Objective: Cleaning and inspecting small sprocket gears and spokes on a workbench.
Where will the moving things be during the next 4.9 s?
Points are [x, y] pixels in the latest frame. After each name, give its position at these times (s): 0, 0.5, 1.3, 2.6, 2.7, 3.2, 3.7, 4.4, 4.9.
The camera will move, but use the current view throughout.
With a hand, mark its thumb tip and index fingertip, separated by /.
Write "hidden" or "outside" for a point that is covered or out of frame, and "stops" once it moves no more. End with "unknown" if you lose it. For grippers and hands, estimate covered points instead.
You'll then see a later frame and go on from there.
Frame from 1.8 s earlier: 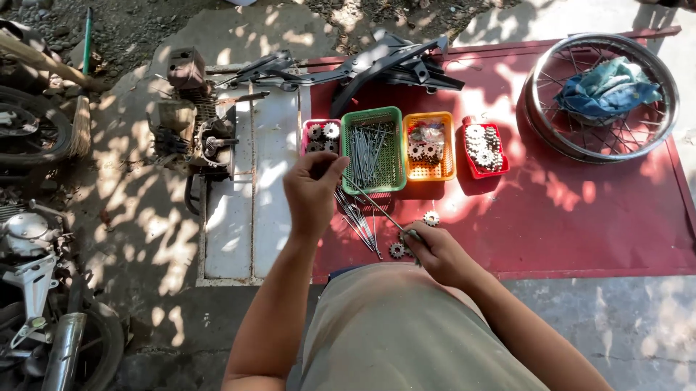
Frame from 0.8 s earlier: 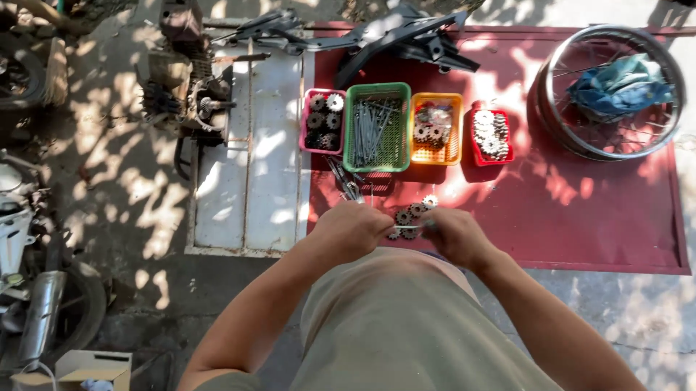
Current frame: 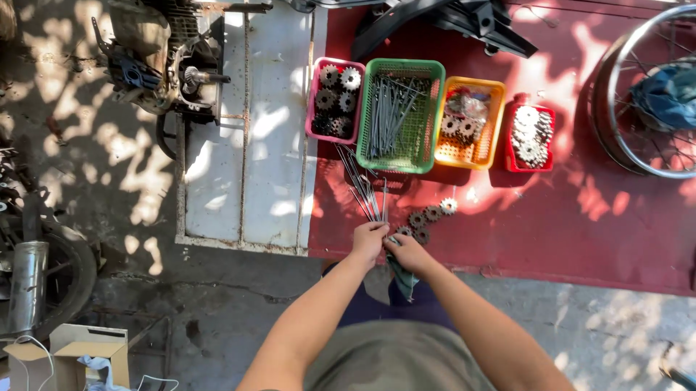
dark green rag: [403, 277] [396, 205] [411, 238] [447, 280] [449, 286] [482, 312] [482, 326] [504, 299] [505, 292]
metal wheel spoke: [384, 203] [382, 222] hidden hidden hidden hidden hidden hidden hidden
metal wheel spoke: hidden hidden [383, 205] [433, 280] [436, 286] [474, 309] [453, 292] [442, 227] [499, 287]
left hand: [387, 226]/[385, 224] [380, 179]/[381, 179] [397, 215]/[394, 224] [437, 286]/[452, 278] [438, 293]/[451, 285] [480, 328]/[484, 320] [427, 281]/[431, 277] [434, 264]/[454, 250] [474, 316]/[478, 311]
right hand: [382, 244]/[385, 249] [387, 190]/[387, 190] [409, 220]/[407, 212] [439, 285]/[431, 283] [442, 292]/[436, 298] [469, 317]/[468, 321] [483, 331]/[477, 333] [509, 288]/[496, 280] [534, 252]/[519, 260]

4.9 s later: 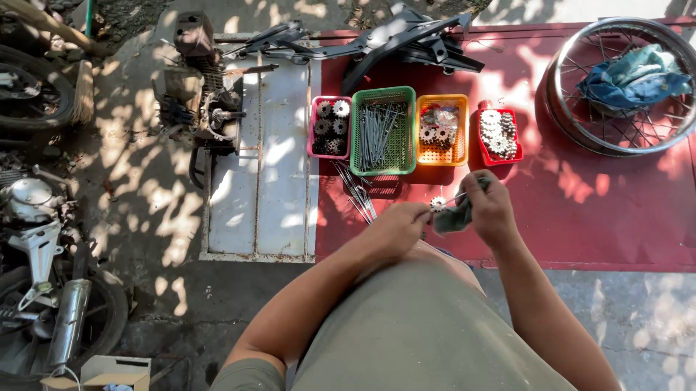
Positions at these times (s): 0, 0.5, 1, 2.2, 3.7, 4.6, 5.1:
dark green rag: [457, 213] [451, 221] [443, 183] [465, 208] [375, 218] [372, 231] [392, 230]
metal wheel spoke: [447, 202] [416, 212] [422, 196] [394, 213] [373, 182] hidden hidden
left hand: [429, 218]/[435, 222] [390, 211]/[397, 218] [420, 203]/[419, 203] [389, 176]/[371, 197] [372, 182]/[372, 191] [367, 217]/[369, 222] [369, 231]/[368, 232]
right hand: [467, 173]/[462, 186] [448, 216]/[445, 230] [436, 176]/[427, 188] [483, 180]/[468, 179] [370, 203]/[373, 213] [365, 221]/[362, 219] [399, 211]/[392, 218]

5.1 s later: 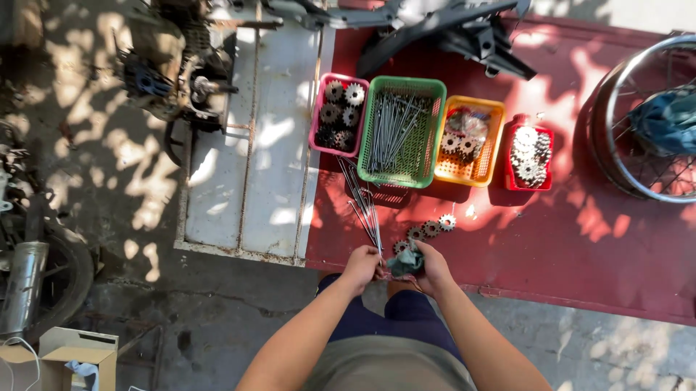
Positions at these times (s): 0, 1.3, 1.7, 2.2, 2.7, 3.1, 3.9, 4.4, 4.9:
dark green rag: [406, 262] [522, 358] [496, 380] outside outside outside [581, 276] [638, 344] [475, 320]
metal wheel spoke: [378, 239] [510, 323] [467, 346] [569, 385] [584, 358] [505, 333] [497, 317] [488, 328] [448, 287]
left hand: [379, 256]/[377, 253] [505, 374]/[518, 331] [461, 331]/[499, 354] outside [510, 383]/[518, 385] [460, 339]/[481, 338] [458, 342]/[449, 359] [457, 325]/[453, 332] [409, 256]/[415, 297]
right hand: [417, 242]/[408, 246] [527, 328]/[521, 347] [493, 352]/[477, 364] [553, 374]/[563, 373] outside outside [604, 258]/[608, 257] [594, 329]/[598, 345] [475, 323]/[462, 319]

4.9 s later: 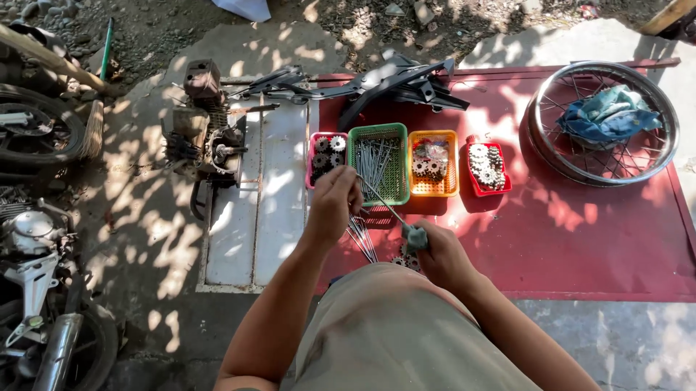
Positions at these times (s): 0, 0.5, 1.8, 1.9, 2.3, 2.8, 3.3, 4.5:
dark green rag: [414, 238] [437, 211] [407, 257] [411, 251] [427, 236] [399, 267] [383, 266] [391, 244]
metal wheel spoke: [383, 202] [416, 204] [397, 236] [399, 233] [400, 227] [382, 255] [364, 237] hidden
left hand: [349, 170]/[357, 193] [412, 207]/[413, 227] [406, 214]/[414, 214] [400, 207]/[408, 205] [400, 217]/[403, 214] [389, 257]/[390, 261] [369, 246]/[369, 248] [366, 235]/[372, 240]
right hand: [416, 242]/[405, 238] [430, 211]/[431, 187] [416, 257]/[407, 256] [420, 256]/[411, 255] [427, 218]/[428, 218] [389, 251]/[386, 252] [371, 249]/[371, 251] [387, 227]/[389, 230]

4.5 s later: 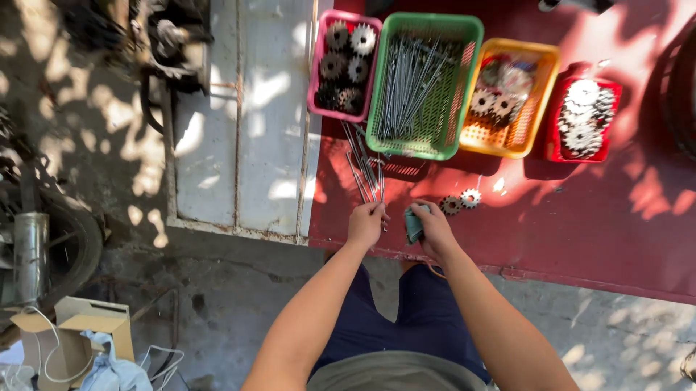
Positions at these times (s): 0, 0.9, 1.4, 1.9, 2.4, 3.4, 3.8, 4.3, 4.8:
dark green rag: [414, 225] outside [616, 346] outside [646, 307] outside outside outside outside
metal wheel spoke: [381, 191] [507, 284] [549, 387] outside [549, 363] outside outside outside outside
left hand: [383, 208]/[389, 214] [472, 313]/[492, 325] outside outside outside outside outside outside outside
right hand: [415, 203]/[415, 200] outside [625, 321]/[637, 323] outside/[574, 376] outside outside outside outside [674, 379]/[685, 359]

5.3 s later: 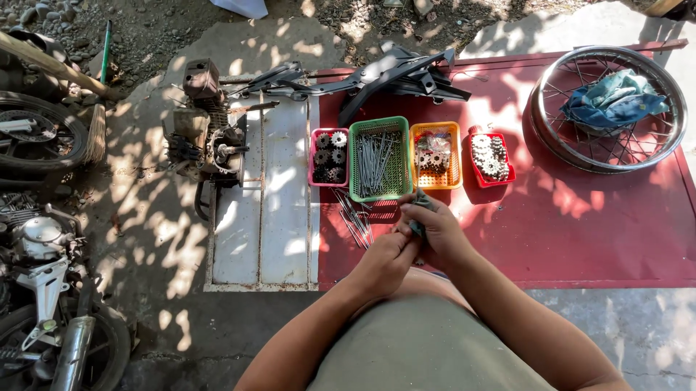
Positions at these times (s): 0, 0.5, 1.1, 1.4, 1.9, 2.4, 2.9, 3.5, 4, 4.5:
dark green rag: [420, 212] [448, 189] [426, 265] [402, 262] [426, 212] [466, 207] [448, 208] [453, 202] [467, 210] [390, 227]
metal wheel spoke: [414, 226] [425, 227] [373, 207] [398, 229] [417, 223] [388, 223] [456, 194] [418, 229] [394, 226] [391, 197]
left hand: [422, 242]/[414, 261] [410, 255]/[392, 270] [349, 170]/[350, 199] [396, 198]/[411, 209] [417, 244]/[414, 198] [364, 231]/[372, 229] [434, 235]/[426, 235] [399, 248]/[384, 261] [362, 225]/[357, 242] [382, 227]/[388, 240]
right hand: [404, 207]/[402, 198] [441, 180]/[436, 173] [413, 243]/[395, 233] [402, 248]/[390, 248] [416, 205]/[413, 209] [468, 191]/[463, 197] [448, 199]/[443, 193] [453, 190]/[456, 183] [461, 205]/[460, 194] [378, 216]/[378, 220]

